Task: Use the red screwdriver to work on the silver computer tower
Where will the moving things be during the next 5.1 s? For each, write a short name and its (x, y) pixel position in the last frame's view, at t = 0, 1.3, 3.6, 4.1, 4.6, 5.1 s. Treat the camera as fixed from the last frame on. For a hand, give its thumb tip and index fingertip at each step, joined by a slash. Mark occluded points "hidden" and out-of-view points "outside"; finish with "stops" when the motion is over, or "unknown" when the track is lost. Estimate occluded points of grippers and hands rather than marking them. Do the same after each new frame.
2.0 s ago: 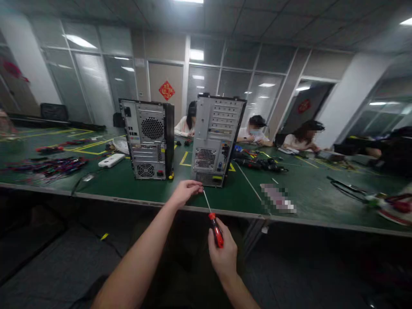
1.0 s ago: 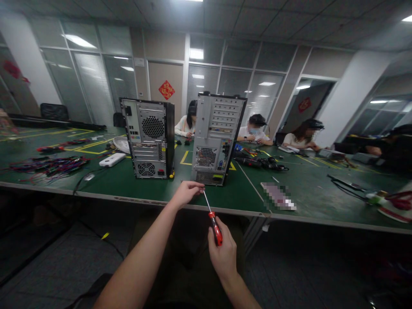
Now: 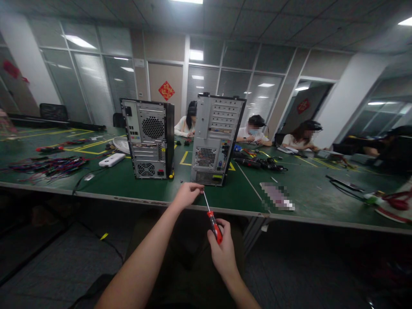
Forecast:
red and black screwdriver: (212, 216) (207, 198) (222, 180) (222, 180) (222, 180) (226, 181)
left hand: (199, 190)/(205, 188) (194, 181)/(192, 174) (200, 159)/(200, 159) stops
right hand: (210, 229)/(214, 222) (205, 209)/(209, 201) (219, 182)/(227, 181) (219, 182)/(226, 181) (220, 182)/(226, 182) (224, 185)/(227, 182)

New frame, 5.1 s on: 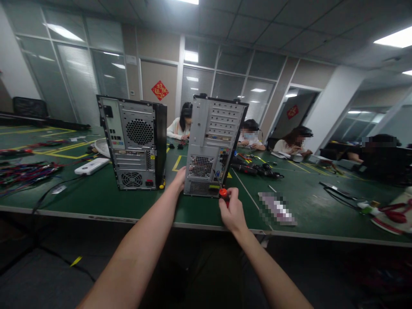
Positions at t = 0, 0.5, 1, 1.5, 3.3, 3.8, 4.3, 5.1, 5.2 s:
red and black screwdriver: (223, 193) (210, 211) (202, 209) (200, 208) (194, 203) (195, 201) (193, 202) stops
right hand: (221, 198)/(224, 195) (211, 221)/(210, 213) (204, 220)/(203, 209) (202, 219)/(201, 208) (192, 214)/(191, 208) (193, 211)/(192, 208) (190, 215)/(185, 213) (188, 215)/(190, 208) (189, 217)/(189, 210)

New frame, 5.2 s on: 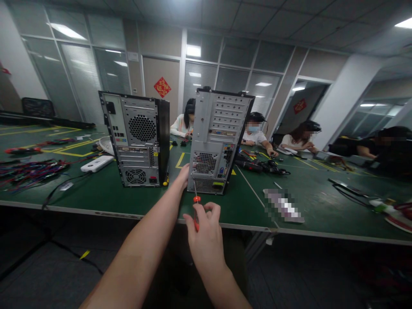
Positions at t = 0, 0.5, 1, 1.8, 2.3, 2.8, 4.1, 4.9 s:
right hand: (193, 214)/(193, 207) (196, 214)/(193, 208) (196, 215)/(193, 205) (196, 215)/(195, 205) (196, 213)/(194, 205) (193, 208)/(195, 207) (199, 217)/(203, 205) (201, 220)/(195, 204)

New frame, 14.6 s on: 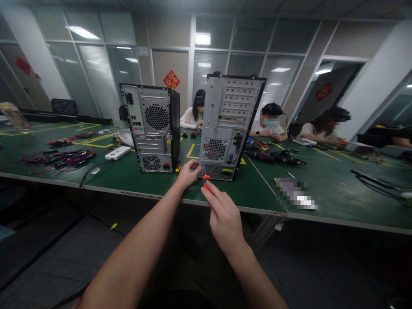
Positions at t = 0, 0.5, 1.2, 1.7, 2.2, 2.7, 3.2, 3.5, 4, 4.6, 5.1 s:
right hand: (213, 202)/(200, 188) (214, 200)/(202, 187) (209, 198)/(208, 187) (208, 198)/(208, 187) (210, 197)/(210, 186) (213, 201)/(201, 184) (214, 200)/(202, 187) (211, 197)/(210, 187) (208, 198)/(207, 188) (207, 199)/(205, 188) (212, 201)/(203, 183)

